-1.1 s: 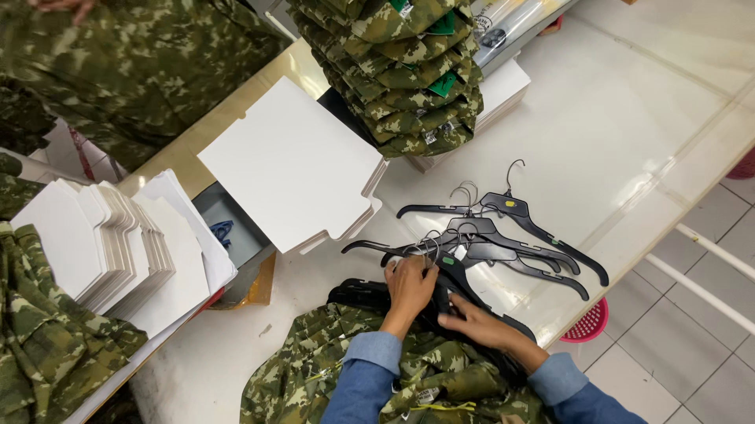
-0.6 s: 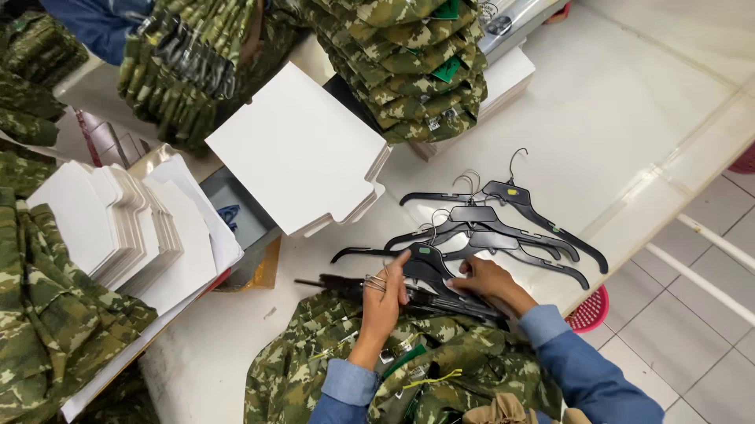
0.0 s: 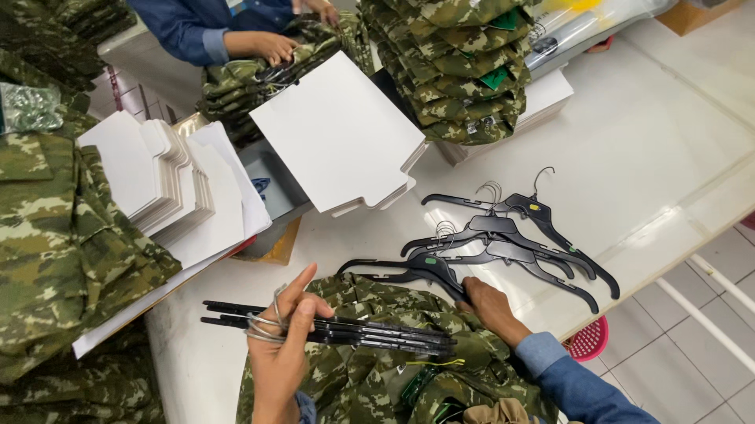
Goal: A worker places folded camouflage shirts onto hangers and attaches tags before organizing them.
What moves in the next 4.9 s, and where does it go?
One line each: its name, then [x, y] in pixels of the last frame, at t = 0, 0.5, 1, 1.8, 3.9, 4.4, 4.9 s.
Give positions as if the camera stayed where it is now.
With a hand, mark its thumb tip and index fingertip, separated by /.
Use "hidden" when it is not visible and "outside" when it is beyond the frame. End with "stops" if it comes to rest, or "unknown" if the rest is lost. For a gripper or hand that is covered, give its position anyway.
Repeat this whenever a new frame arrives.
bunch of black hangers: [324, 331] [236, 374] [237, 418] outside hidden outside outside
black hanger with green label: [428, 266] [367, 310] [328, 307] [306, 329] hidden [285, 422] hidden
pair of black hangers: [493, 227] [493, 227] [493, 227] [493, 227] [490, 251] [394, 285] [294, 401]
left hand: [308, 305]/[312, 273] [335, 347]/[321, 279] [248, 361]/[240, 314] [257, 402]/outside unknown
right hand: [456, 306]/[464, 295] [425, 307]/[415, 295] [382, 308]/[372, 298] [347, 353]/[339, 314] [512, 285]/[517, 263] [446, 308]/[430, 283] [306, 412]/[292, 378]

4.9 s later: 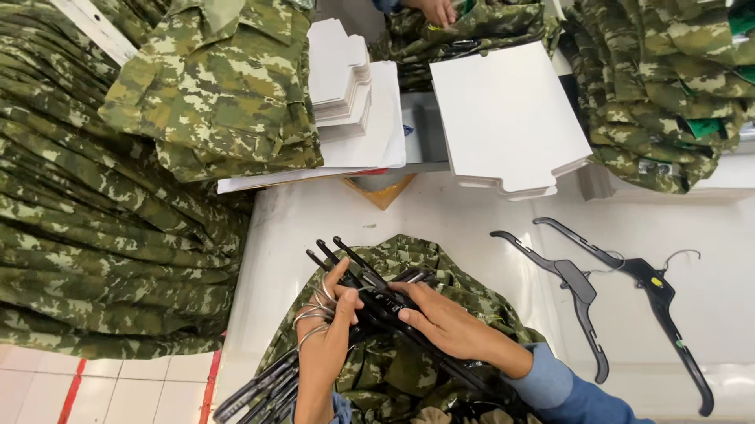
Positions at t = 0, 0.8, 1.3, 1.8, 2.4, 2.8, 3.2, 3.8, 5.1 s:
bunch of black hangers: [304, 359] [310, 307] [333, 304] [312, 317] [213, 355] [176, 396] [174, 418] outside outside
pair of black hangers: [383, 304] [315, 288] [314, 287] [308, 313] [216, 342] [161, 384] [138, 420] hidden hidden
dark gray hanger: [574, 279] [574, 279] [606, 278] [639, 295] [598, 271] [256, 294] [199, 295] [201, 293] outside
black hanger with yellow label: [652, 281] [652, 281] [652, 281] [646, 294] [599, 264] [280, 278] [210, 293] outside outside
left hand: [349, 292]/[348, 263] [261, 297]/[274, 303] [309, 239]/[305, 240] [281, 310]/[300, 303] [222, 325]/[245, 317] [167, 332]/[194, 321] [123, 401]/[151, 372] outside outside
right hand: [401, 314]/[388, 286] [424, 303]/[409, 281] [611, 314]/[627, 313] [634, 332]/[653, 339] [588, 321]/[575, 312] [305, 303]/[307, 315] [255, 309]/[250, 328] [261, 308]/[278, 318] outside

